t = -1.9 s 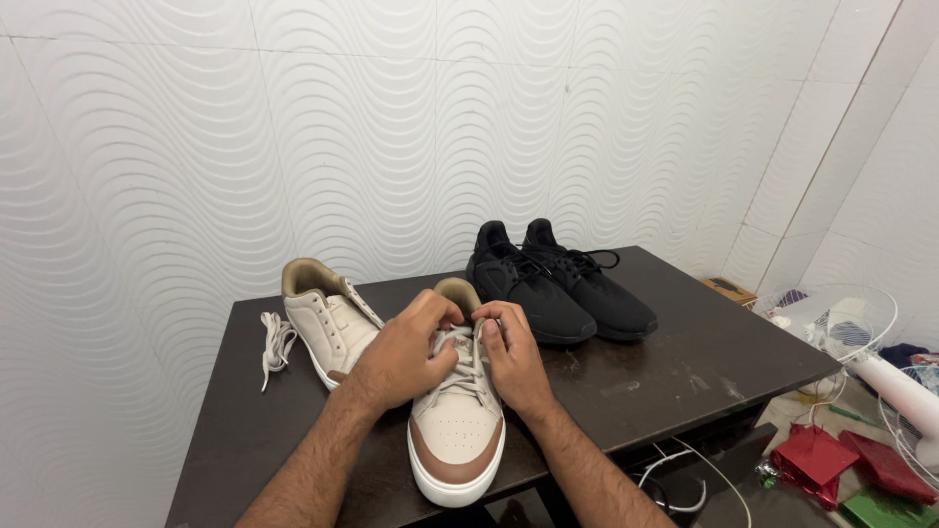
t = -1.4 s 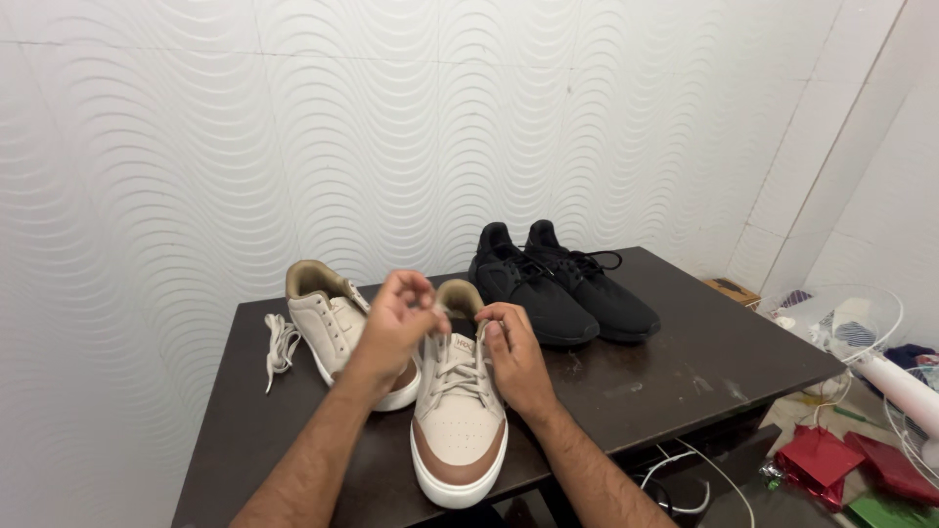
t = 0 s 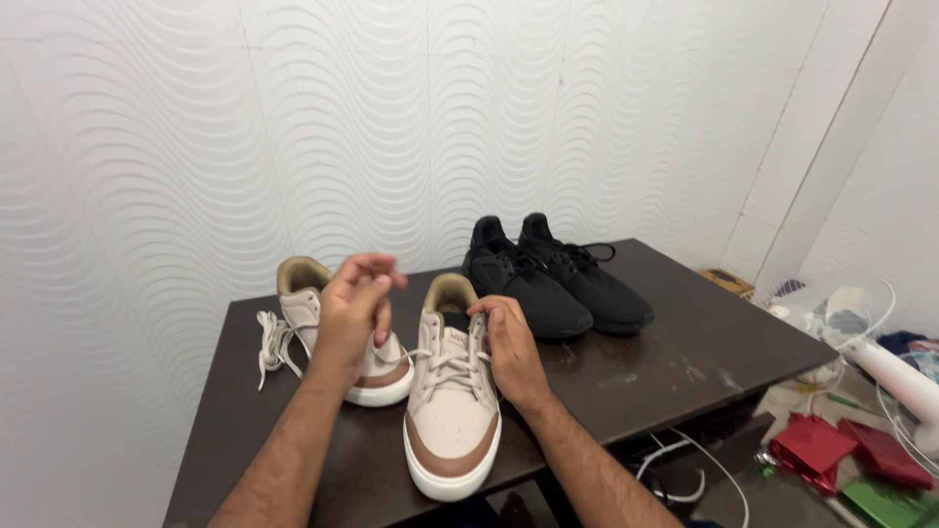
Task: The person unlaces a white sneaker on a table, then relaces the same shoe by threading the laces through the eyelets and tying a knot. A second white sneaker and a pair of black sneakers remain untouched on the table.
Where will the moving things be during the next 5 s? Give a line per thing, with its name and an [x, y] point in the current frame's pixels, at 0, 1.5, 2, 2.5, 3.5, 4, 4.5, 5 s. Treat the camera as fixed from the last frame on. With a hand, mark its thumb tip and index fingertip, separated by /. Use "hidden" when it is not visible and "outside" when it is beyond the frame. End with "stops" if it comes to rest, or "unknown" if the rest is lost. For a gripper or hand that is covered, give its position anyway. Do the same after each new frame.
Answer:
left hand: [387, 274]/[394, 259] [425, 322]/[422, 322] [419, 317]/[423, 319] stops
right hand: [501, 308]/[472, 312] [459, 320]/[448, 327] [450, 324]/[440, 332] [435, 344]/[432, 343] [433, 351]/[431, 331] [475, 306]/[468, 302] [454, 317]/[441, 317] [440, 332]/[439, 330]

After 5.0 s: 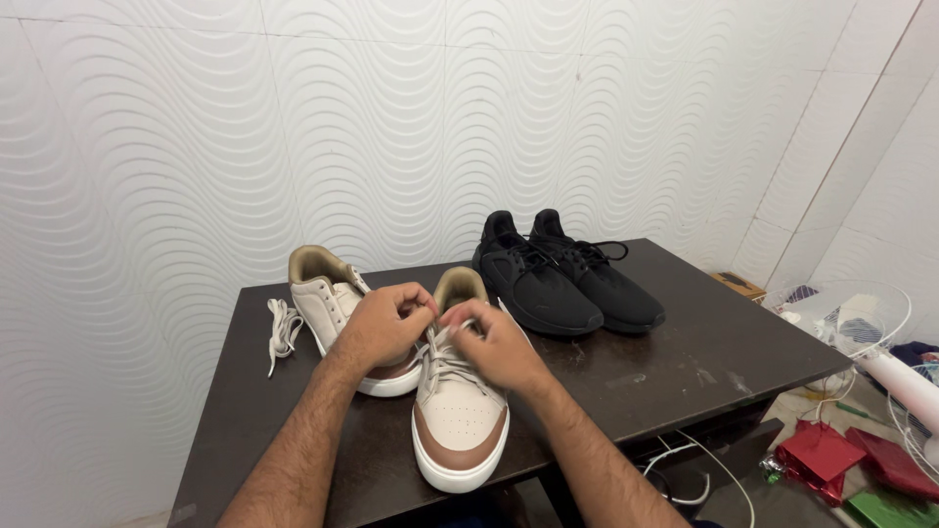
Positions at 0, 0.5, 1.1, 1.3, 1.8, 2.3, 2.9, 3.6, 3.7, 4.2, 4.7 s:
off-white shoelace: [449, 353] [486, 349] [471, 359] [472, 358] [466, 353] [514, 359] [471, 362] [480, 364] [474, 364] stops
left hand: [427, 312]/[432, 314] [461, 339]/[458, 323] [460, 345]/[468, 344] [476, 342]/[469, 342] [465, 314]/[466, 316] [464, 358]/[465, 351] [461, 321]/[473, 330] [473, 352]/[474, 346] [464, 329]/[459, 327] [469, 331]/[459, 327] [461, 319]/[456, 313]
right hand: [451, 327]/[449, 324] [532, 294]/[529, 279] [494, 312]/[477, 320] [501, 308]/[486, 323] [480, 339]/[475, 334] [650, 255]/[643, 242] [495, 328]/[472, 324] [506, 313]/[481, 318] [507, 312]/[482, 320] [515, 310]/[487, 319] [516, 310]/[489, 318]

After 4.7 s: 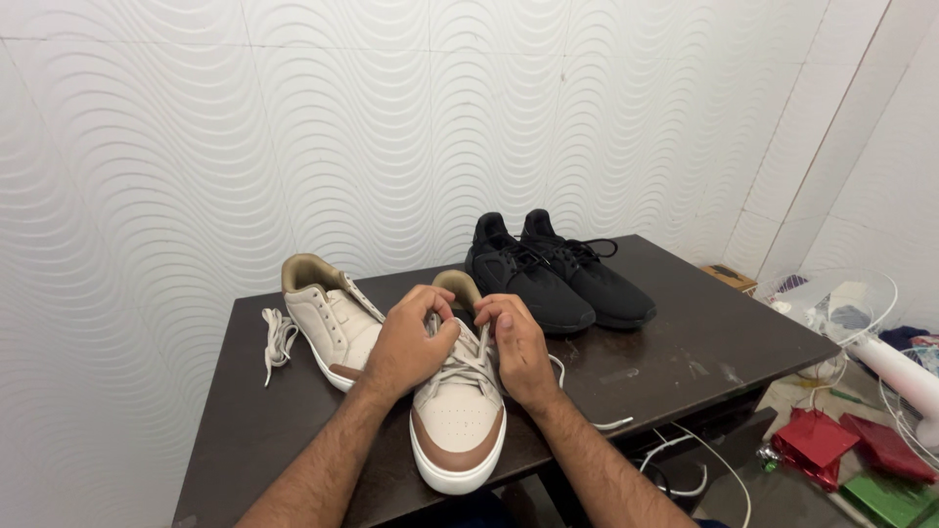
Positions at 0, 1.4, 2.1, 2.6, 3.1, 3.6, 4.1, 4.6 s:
off-white shoelace: [465, 364] [470, 361] [471, 361] [462, 361] [472, 364] [463, 362] [473, 363] [441, 348]
left hand: [453, 322]/[448, 317] [479, 348]/[471, 343] [462, 340]/[466, 317] [449, 318]/[444, 315] [474, 357]/[475, 349] [444, 319]/[442, 294] [468, 355]/[472, 349] [370, 275]/[362, 271]

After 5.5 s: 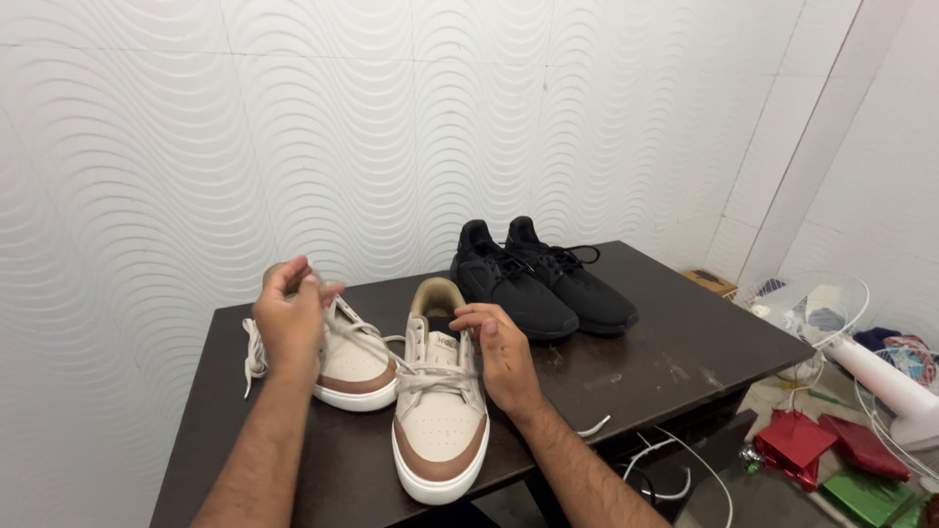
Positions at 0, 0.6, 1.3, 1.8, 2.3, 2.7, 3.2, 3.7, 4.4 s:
white sneaker with brown toe trim: [440, 393] [443, 395] [441, 395] [442, 392] [439, 370] stops
off-white shoelace: [414, 371] [429, 375] [555, 359] [444, 381] [444, 381] [441, 357] [436, 358] [422, 357] [424, 358]
left hand: [311, 275]/[308, 256] [418, 313]/[418, 330] [363, 278]/[370, 308] [421, 320]/[409, 314] [424, 321]/[405, 305] [425, 327]/[420, 311] [429, 333]/[414, 290] [404, 333]/[410, 290] [405, 329]/[411, 293]
right hand: [491, 320]/[458, 329] [447, 385]/[439, 371] [674, 246]/[666, 270] [454, 457]/[451, 343] [436, 465]/[435, 349] [450, 325]/[439, 313] [439, 342]/[433, 328] [421, 350]/[424, 362] [423, 348]/[421, 347]

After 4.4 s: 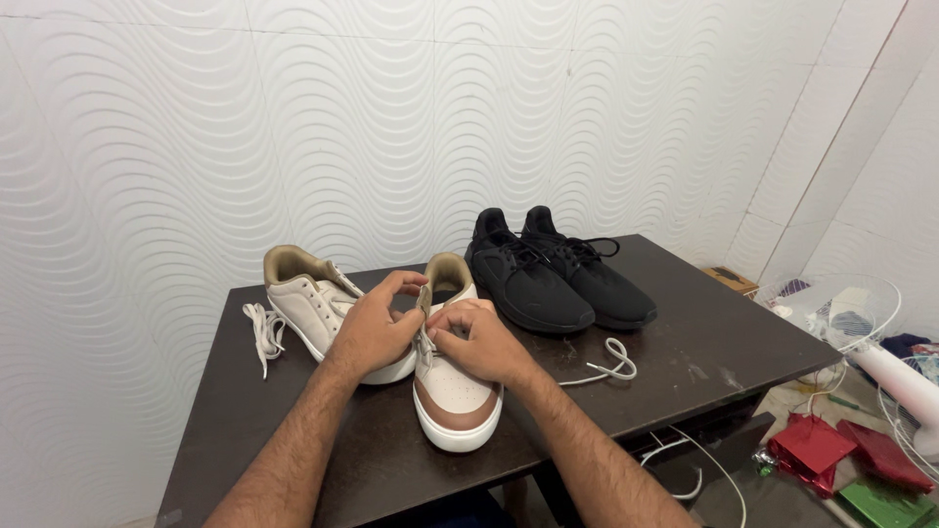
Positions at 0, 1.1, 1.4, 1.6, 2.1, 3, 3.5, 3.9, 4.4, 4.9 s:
off-white shoelace: [434, 345] [465, 345] [465, 345] [465, 345] [465, 345] [433, 346] [434, 345] [459, 330] [475, 317] [453, 331]
left hand: [416, 315]/[423, 278] [332, 250]/[372, 255] [338, 253]/[386, 271] [345, 253]/[392, 273] [358, 257]/[396, 276] [422, 313]/[409, 282] [420, 311]/[410, 283] [423, 312]/[412, 286] stops
right hand: [434, 335]/[432, 333] [587, 293]/[541, 287] [586, 290]/[538, 287] [584, 289]/[535, 285] [582, 288]/[533, 284] [442, 328]/[442, 326] [442, 341]/[438, 330] [479, 300]/[481, 285] [510, 285]/[507, 285] [466, 307]/[467, 308]

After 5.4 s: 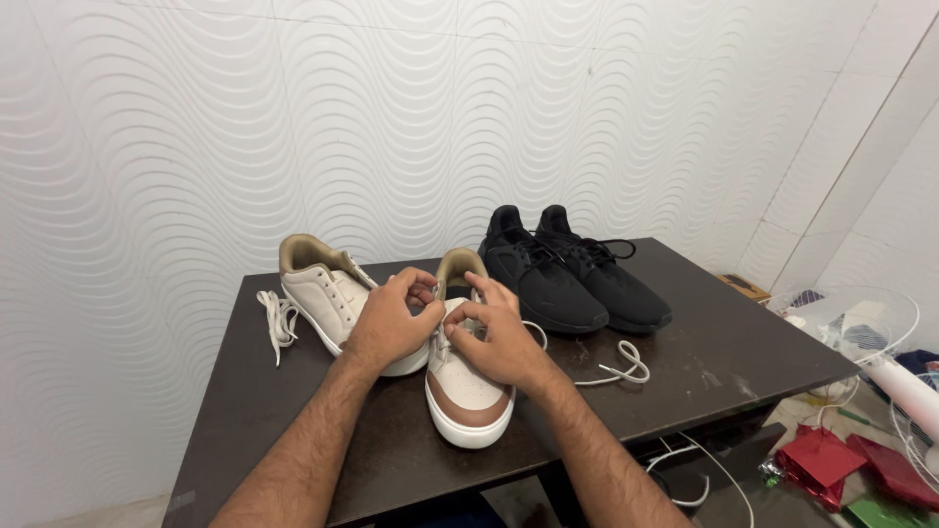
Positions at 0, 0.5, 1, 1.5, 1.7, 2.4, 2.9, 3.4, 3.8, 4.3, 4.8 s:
off-white shoelace: [448, 340] [453, 340] [495, 344] [485, 340] [484, 338] [486, 333] [417, 320] [478, 332] [487, 338] [488, 333] [454, 335]
left hand: [439, 306]/[432, 284] [439, 306]/[434, 285] [463, 323]/[464, 289] [462, 350]/[461, 343] [464, 335]/[461, 332] [471, 324]/[465, 326] [309, 251]/[304, 248] [479, 334]/[475, 309] [489, 325]/[473, 310] [494, 314]/[473, 301] [426, 250]/[397, 222]
right hand: [454, 336]/[450, 325] [457, 335]/[455, 331] [534, 295]/[531, 277] [502, 317]/[479, 308] [492, 346]/[488, 328] [506, 312]/[506, 303] [520, 307]/[520, 303] [518, 304]/[518, 303] [516, 304]/[514, 305] [520, 300]/[509, 310] [523, 297]/[510, 310]

